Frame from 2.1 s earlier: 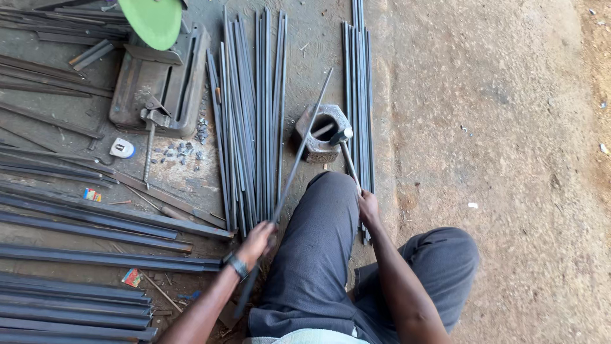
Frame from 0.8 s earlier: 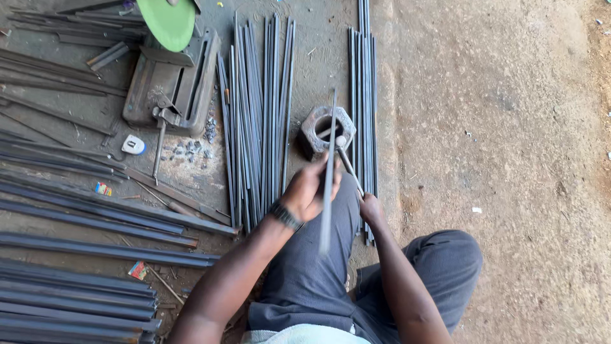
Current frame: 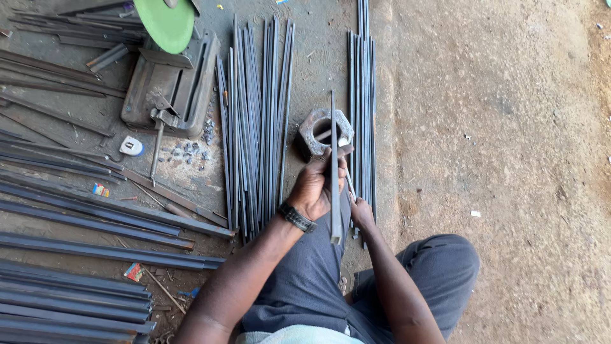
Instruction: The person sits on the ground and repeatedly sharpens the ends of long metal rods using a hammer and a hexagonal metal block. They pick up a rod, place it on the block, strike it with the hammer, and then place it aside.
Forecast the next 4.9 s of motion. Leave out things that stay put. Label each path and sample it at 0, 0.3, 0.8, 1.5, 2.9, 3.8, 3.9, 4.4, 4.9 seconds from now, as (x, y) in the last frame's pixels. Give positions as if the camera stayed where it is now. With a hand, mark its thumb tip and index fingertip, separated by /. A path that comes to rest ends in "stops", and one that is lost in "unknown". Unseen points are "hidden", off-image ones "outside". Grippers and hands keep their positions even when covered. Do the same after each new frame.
blue-headed hammer: (347, 174) (346, 166) (373, 152) (350, 163) (376, 140) (342, 172) hidden hidden hidden
long thin metal rod: (334, 161) (297, 185) (302, 181) (290, 189) (294, 195) (316, 152) (329, 132) (323, 130) (353, 121)
left hand: (327, 149)/(348, 151) (286, 200)/(294, 213) (267, 255)/(265, 263) (272, 225)/(281, 234) (251, 279)/(256, 300) (285, 217)/(283, 223) (295, 202)/(294, 203) (291, 196)/(288, 203) (342, 176)/(346, 184)
right hand: (349, 193)/(352, 207) (353, 194)/(353, 205) (367, 174)/(366, 177) (353, 188)/(358, 201) (373, 179)/(369, 190) (345, 220)/(349, 225) (342, 234)/(347, 234) (434, 313)/(445, 305) outside

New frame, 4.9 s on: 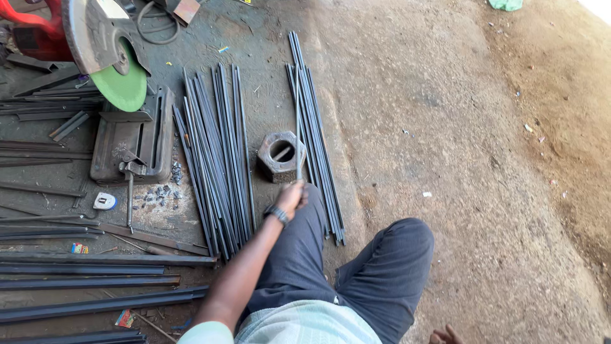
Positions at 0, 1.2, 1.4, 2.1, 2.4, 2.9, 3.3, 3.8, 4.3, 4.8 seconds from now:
blue-headed hammer: hidden hidden hidden hidden hidden hidden hidden (317, 160) (290, 129) (285, 129)
long thin metal rod: hidden hidden hidden hidden hidden (185, 176) (241, 224) (248, 217) (249, 226) (251, 225)
left hand: (300, 184)/(306, 191) (265, 218)/(264, 213) (213, 250)/(207, 252) (213, 239)/(201, 235) (212, 233)/(209, 234) (212, 222)/(207, 236) (202, 317)/(196, 337) (207, 323)/(206, 332) (207, 322)/(208, 331) (211, 316)/(215, 324)
right hand: (434, 324)/(449, 321) (418, 310)/(438, 296) (388, 292)/(404, 271) (331, 288)/(344, 258) (335, 280)/(352, 253) (298, 259)/(302, 247) (293, 252)/(295, 253) (321, 192)/(322, 189) (300, 149)/(302, 141) (294, 145)/(298, 135)

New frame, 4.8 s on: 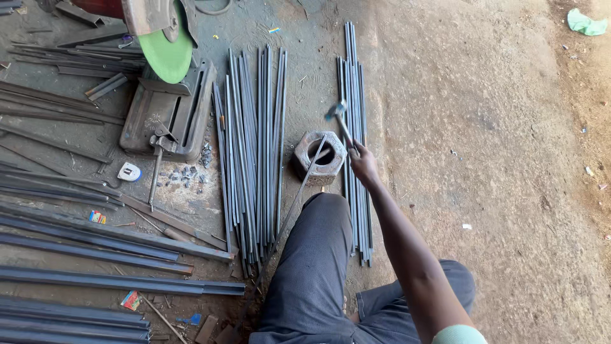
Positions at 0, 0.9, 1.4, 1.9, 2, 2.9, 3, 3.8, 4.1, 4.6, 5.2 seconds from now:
blue-headed hammer: (344, 127) (346, 160) (352, 170) (346, 138) (346, 137) (353, 168) (353, 166) (354, 162) (349, 163) (354, 176) (351, 159)
long thin metal rod: (287, 218) (302, 161) (337, 119) (335, 118) (333, 117) (316, 137) (323, 128) (320, 124) (308, 141) (335, 111) (311, 132)
left hand: (237, 300)/(238, 308) (283, 222)/(293, 228) (329, 151)/(347, 141) (332, 152)/(357, 137) (329, 149)/(359, 137) (290, 213)/(293, 225) (298, 200)/(300, 214) (291, 200)/(297, 211) (293, 184)/(302, 195) (329, 126)/(342, 135) (284, 211)/(288, 222)
right hand: (350, 146)/(355, 136) (354, 189)/(359, 174) (350, 191)/(357, 174) (350, 192)/(357, 175) (350, 193)/(358, 176) (361, 199)/(367, 186) (362, 196)/(369, 183) (361, 191)/(364, 183) (357, 191)/(360, 185) (353, 191)/(361, 183) (359, 191)/(363, 184)

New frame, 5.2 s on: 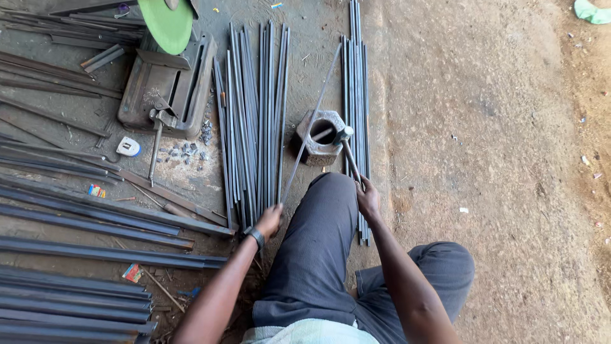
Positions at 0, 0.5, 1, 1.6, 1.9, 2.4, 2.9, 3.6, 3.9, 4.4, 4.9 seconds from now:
blue-headed hammer: (349, 155) (358, 128) (347, 159) (350, 169) (351, 168) (347, 164) (351, 158) (349, 138) (358, 134) (349, 162) (350, 160)
long thin metal rod: (310, 126) (308, 152) (299, 154) (345, 119) (346, 114) (309, 149) (307, 147) (305, 168) (287, 197) (289, 180) (356, 120)
left hand: (282, 204)/(286, 215) (273, 233)/(275, 246) (276, 206)/(286, 218) (333, 137)/(354, 147) (338, 138)/(368, 137) (288, 202)/(299, 209) (268, 230)/(266, 236) (262, 250)/(262, 252) (236, 297)/(237, 305) (239, 279)/(240, 281) (343, 158)/(356, 164)
right hand: (356, 186)/(361, 179) (357, 161)/(360, 149) (355, 186)/(358, 182) (355, 185)/(360, 187) (353, 184)/(359, 187) (354, 190)/(358, 189) (354, 183)/(358, 184) (354, 160)/(357, 173) (353, 154)/(355, 161) (352, 184)/(359, 195) (352, 183)/(358, 194)

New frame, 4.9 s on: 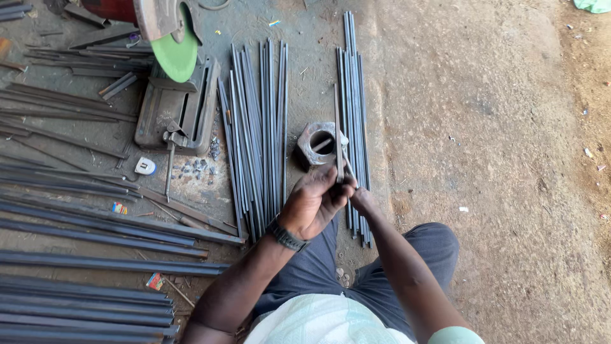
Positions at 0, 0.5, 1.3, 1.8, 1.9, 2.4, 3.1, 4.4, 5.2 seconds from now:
blue-headed hammer: (347, 164) (351, 178) (348, 166) (341, 227) (342, 223) (343, 230) (341, 243) hidden (342, 240)
long thin metal rod: (338, 136) (339, 124) (338, 137) (331, 156) (342, 144) (351, 131) hidden hidden hidden
left hand: (328, 171)/(340, 175) (331, 151)/(349, 148) (328, 165)/(344, 161) (316, 228)/(315, 237) (326, 218)/(326, 226) (367, 197)/(362, 195) (253, 221)/(235, 214) (251, 222)/(244, 221) (261, 195)/(260, 200)
right hand: (351, 187)/(358, 197) (347, 184)/(354, 196) (346, 189)/(353, 199) (338, 238)/(345, 238) (340, 238)/(346, 234) (342, 248)/(341, 224) (331, 250)/(335, 232) (332, 250)/(339, 235) (335, 244)/(336, 230)

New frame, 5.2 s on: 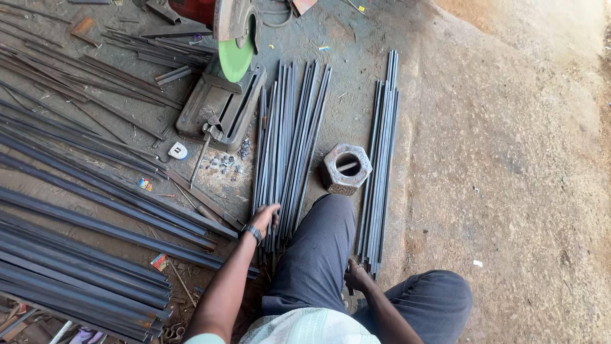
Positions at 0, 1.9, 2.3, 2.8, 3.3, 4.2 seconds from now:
blue-headed hammer: (349, 269) (389, 137) (372, 181) (366, 183) (366, 182) (389, 168)
long thin metal rod: (278, 162) hidden (311, 206) (357, 159) (362, 152) (337, 167)
right hand: (342, 271)/(345, 258) (378, 173)/(388, 158) (370, 206)/(377, 192) (363, 209)/(372, 193) (358, 210)/(372, 194) (381, 196)/(395, 182)

